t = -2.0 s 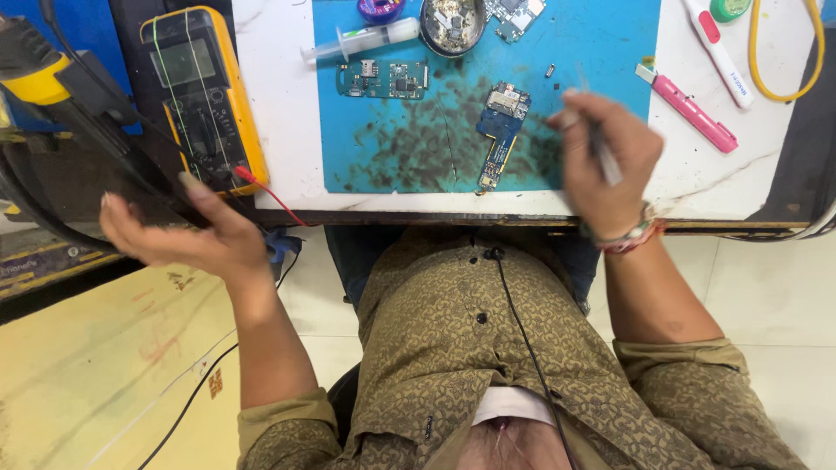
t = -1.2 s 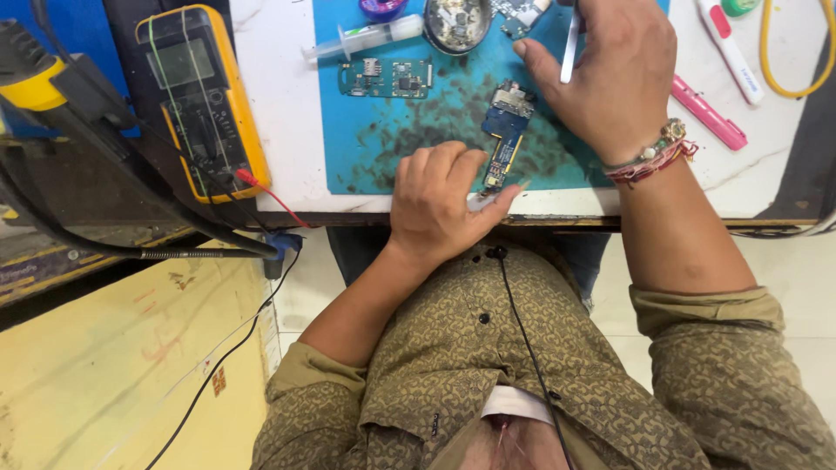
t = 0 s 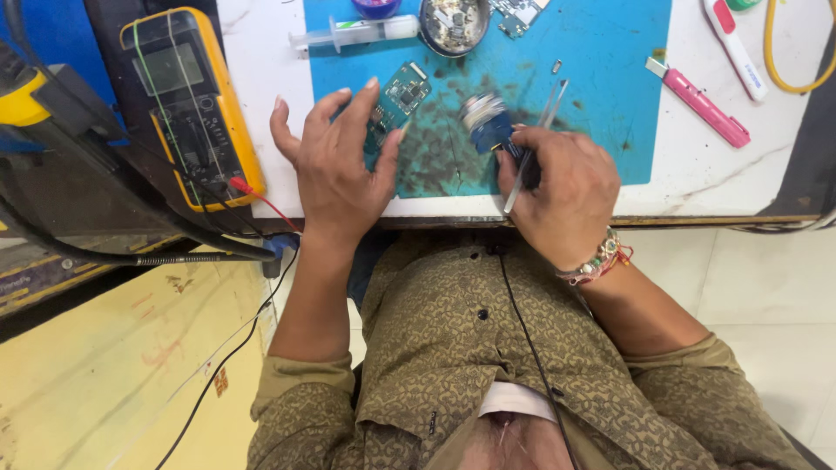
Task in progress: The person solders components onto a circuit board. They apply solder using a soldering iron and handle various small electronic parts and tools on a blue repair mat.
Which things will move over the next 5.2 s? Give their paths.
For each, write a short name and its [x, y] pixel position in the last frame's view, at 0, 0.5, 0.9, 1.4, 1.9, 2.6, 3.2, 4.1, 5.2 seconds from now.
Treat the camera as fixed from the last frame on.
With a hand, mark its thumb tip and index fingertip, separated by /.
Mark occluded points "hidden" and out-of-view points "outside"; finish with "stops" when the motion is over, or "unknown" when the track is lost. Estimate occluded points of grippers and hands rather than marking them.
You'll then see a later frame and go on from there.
metal tweezers: [536, 146] [622, 99] [654, 55] [665, 110] [642, 95] [641, 101] [618, 91] [617, 98] [556, 36]
blue L-shaped circuit board: [495, 134] [604, 61] [631, 24] stops
green rectangular circuit board: [396, 103] [393, 106] [467, 117] [486, 135] [500, 125] [502, 124] [503, 125] [503, 123] [499, 131]
left hand: [401, 132]/[372, 83] [395, 137]/[382, 105] [481, 153]/[472, 132] [486, 176]/[472, 137] [498, 161]/[482, 120] [499, 163]/[485, 122] stops
right hand: [505, 154]/[522, 138] [619, 90]/[616, 80] [659, 50]/[654, 32] [621, 106]/[634, 89] [600, 98]/[610, 75] [600, 98]/[611, 85] [580, 79]/[592, 69] [584, 85]/[592, 77] [504, 16]/outside

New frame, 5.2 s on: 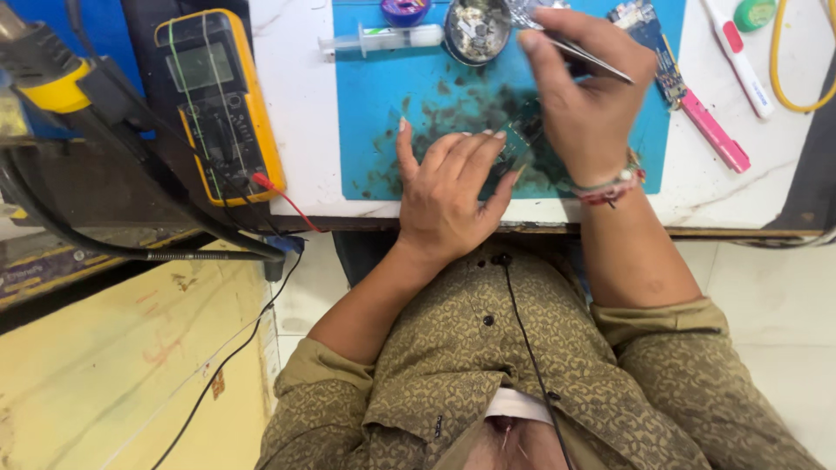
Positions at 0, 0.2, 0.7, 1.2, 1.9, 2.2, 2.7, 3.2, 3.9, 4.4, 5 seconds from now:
metal tweezers: [577, 52] [596, 66] [587, 53] [605, 49] [594, 49] [571, 52] [673, 94] [653, 132] stops
right hand: [528, 31]/[542, 10] [543, 55]/[557, 28] [551, 42]/[562, 24] [564, 30]/[569, 17] [557, 28]/[563, 18] [530, 38]/[538, 20] [632, 79]/[647, 66] [617, 121]/[632, 111] [615, 118]/[625, 112] stops

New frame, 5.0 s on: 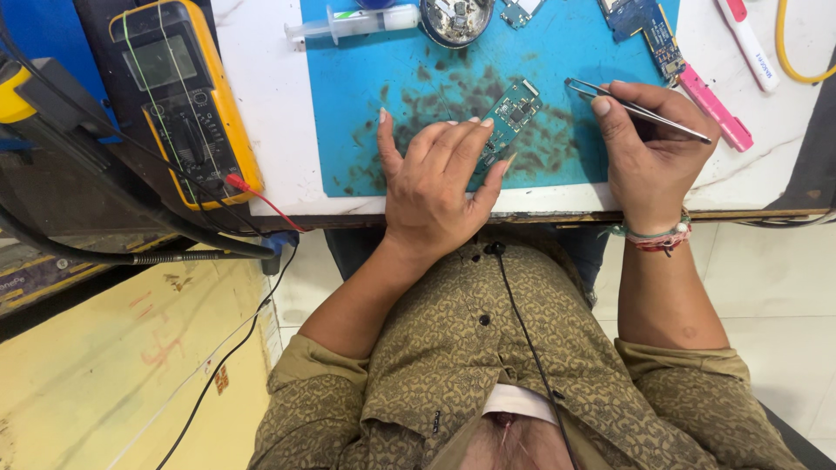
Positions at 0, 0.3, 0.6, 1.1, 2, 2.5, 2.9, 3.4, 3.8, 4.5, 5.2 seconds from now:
metal tweezers: [640, 111] [640, 113] [699, 104] [686, 94] [605, 109] [604, 106] [607, 107] [619, 104] [637, 104] [630, 105] [621, 109]
white flux syringe: [358, 22] [358, 22] [358, 22] [358, 22] [358, 22] [358, 22] [358, 22] [358, 22] [358, 22] [358, 24] [354, 96]
tiny black chip: [568, 82] [568, 82] hidden hidden [547, 75] stops
left hand: [503, 165]/[486, 122] [503, 163]/[486, 122] [502, 165]/[485, 122] [501, 164]/[484, 121] [463, 188]/[439, 154] [415, 215]/[389, 189] [588, 171]/[542, 62] [585, 165]/[535, 66] [566, 161]/[520, 69] [364, 54]/[336, 16] [340, 96]/[349, 85]
right hand: [602, 102]/[612, 92] [604, 103]/[614, 95] [707, 88]/[688, 95] [714, 88]/[703, 107] [570, 97]/[584, 88] [572, 93]/[585, 85] [570, 93]/[583, 85] [584, 86]/[595, 83] [604, 82]/[616, 79] [599, 88]/[611, 80] [588, 93]/[601, 82]

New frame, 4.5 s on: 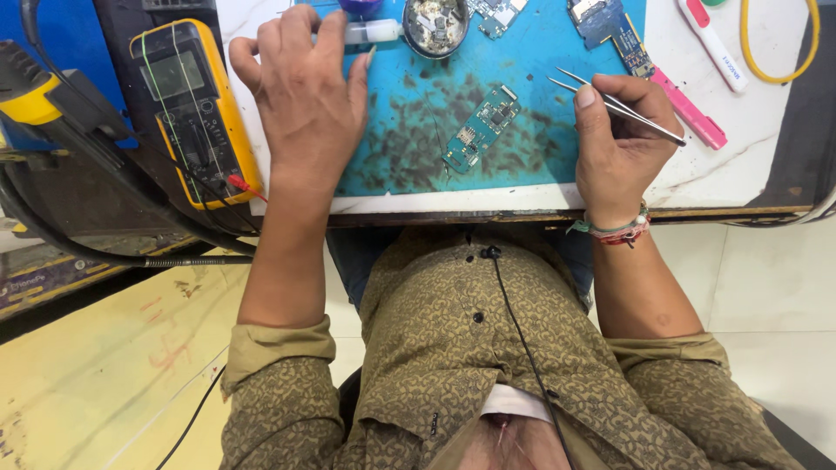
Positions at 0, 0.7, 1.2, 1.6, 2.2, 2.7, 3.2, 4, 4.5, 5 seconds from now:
metal tweezers: [618, 108] [609, 112] [560, 129] [556, 132] [555, 132] [553, 133] [559, 126] [560, 130] [561, 132] [549, 139]
white flux syringe: [358, 33] [352, 98] [433, 122] [438, 125] [437, 126] [436, 127] [431, 119] [438, 124] [443, 128] [449, 135]
left hand: [365, 61]/[339, 26] [340, 99]/[350, 90] [436, 127]/[428, 113] [438, 130]/[431, 124] [436, 130]/[430, 127] [435, 133]/[429, 127] [435, 127]/[428, 115] [438, 133]/[430, 115] [444, 141]/[436, 118] [452, 151]/[447, 128]
right hand: [587, 92]/[599, 84] [576, 96]/[589, 86] [534, 127]/[541, 104] [531, 127]/[533, 108] [529, 129]/[533, 111] [528, 133]/[533, 112] [544, 129]/[547, 104] [540, 127]/[543, 109] [540, 131]/[541, 113] [530, 141]/[533, 119]

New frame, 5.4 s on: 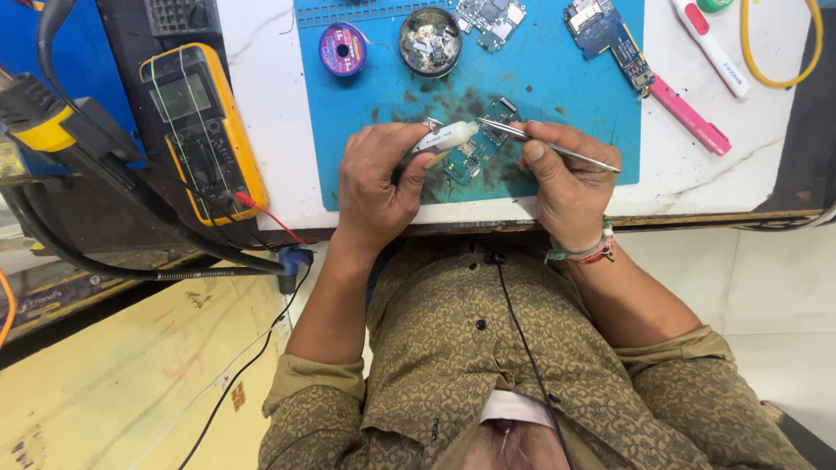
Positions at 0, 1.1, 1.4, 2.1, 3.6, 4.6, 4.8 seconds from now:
metal tweezers: [549, 145] [549, 150] [549, 149] [546, 149] [541, 162] [532, 164] [533, 164]
white flux syringe: [431, 141] [429, 139] [428, 138] [415, 123] [392, 96] stops
left hand: [437, 155]/[426, 129] [433, 149]/[422, 124] [434, 150]/[422, 126] [422, 134]/[404, 114] [473, 169]/[457, 126] [477, 167]/[465, 136] [477, 166]/[465, 135]
right hand: [531, 147]/[532, 127] [532, 149]/[533, 132] [529, 150]/[530, 134] [524, 153]/[529, 134] [526, 159]/[534, 143] [521, 163]/[525, 150] [523, 163]/[525, 150]

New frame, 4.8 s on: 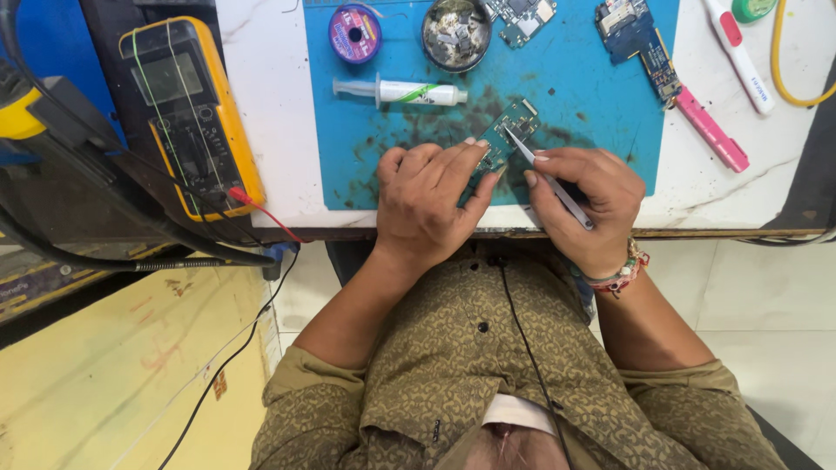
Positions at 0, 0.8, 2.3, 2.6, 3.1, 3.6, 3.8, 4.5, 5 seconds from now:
metal tweezers: [547, 178] [540, 182] [584, 162] [646, 107] stops
black soldering iron: hidden hidden hidden hidden hidden hidden hidden [684, 154] [587, 210]
right hand: [537, 177]/[541, 165] [530, 181]/[535, 169] [572, 158]/[581, 145] [615, 137]/[649, 109] [611, 146]/[635, 128] [613, 145]/[625, 124] [612, 148]/[637, 125] [634, 180]/[641, 141] [559, 186]/[569, 176]

